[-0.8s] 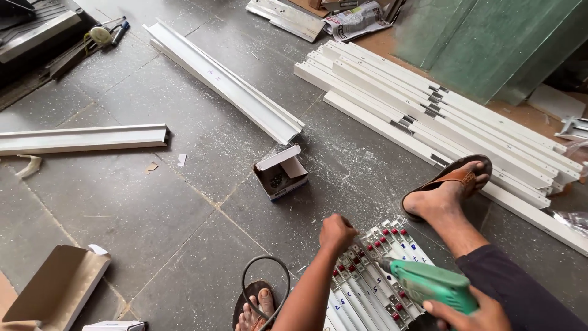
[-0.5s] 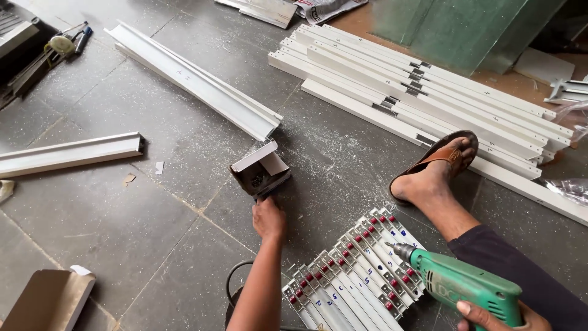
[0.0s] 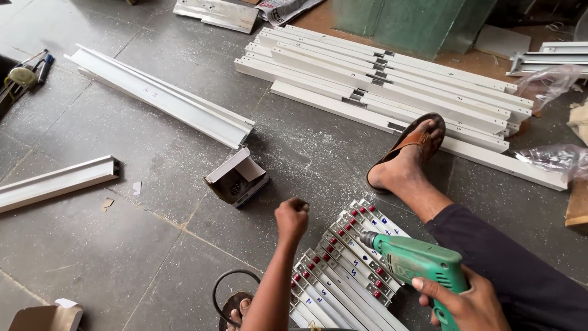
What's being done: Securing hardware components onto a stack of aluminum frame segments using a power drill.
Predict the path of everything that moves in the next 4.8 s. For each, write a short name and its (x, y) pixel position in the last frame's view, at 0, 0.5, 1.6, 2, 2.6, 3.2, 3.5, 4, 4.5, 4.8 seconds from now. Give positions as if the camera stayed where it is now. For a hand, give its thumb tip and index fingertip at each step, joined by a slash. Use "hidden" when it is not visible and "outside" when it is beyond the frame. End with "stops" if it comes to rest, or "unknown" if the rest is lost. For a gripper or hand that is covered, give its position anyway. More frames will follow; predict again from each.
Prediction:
green corded power drill: (416, 260) (429, 263) (425, 265) (416, 260) (406, 246) (380, 227) (369, 230) (376, 234) (376, 232) (384, 228)
left hand: (302, 205)/(302, 203) (352, 217)/(349, 222) (360, 235)/(365, 235) (361, 241)/(365, 236) (351, 239)/(357, 235) (330, 228)/(333, 226) (332, 226)/(333, 225) (335, 222)/(336, 223) stops
right hand: (417, 280)/(430, 276) (428, 279)/(435, 282) (419, 279)/(433, 278) (407, 277)/(428, 274) (394, 262)/(416, 258) (374, 248)/(385, 229) (367, 254)/(379, 231) (375, 257)/(392, 234) (377, 261)/(399, 220) (382, 255)/(399, 227)

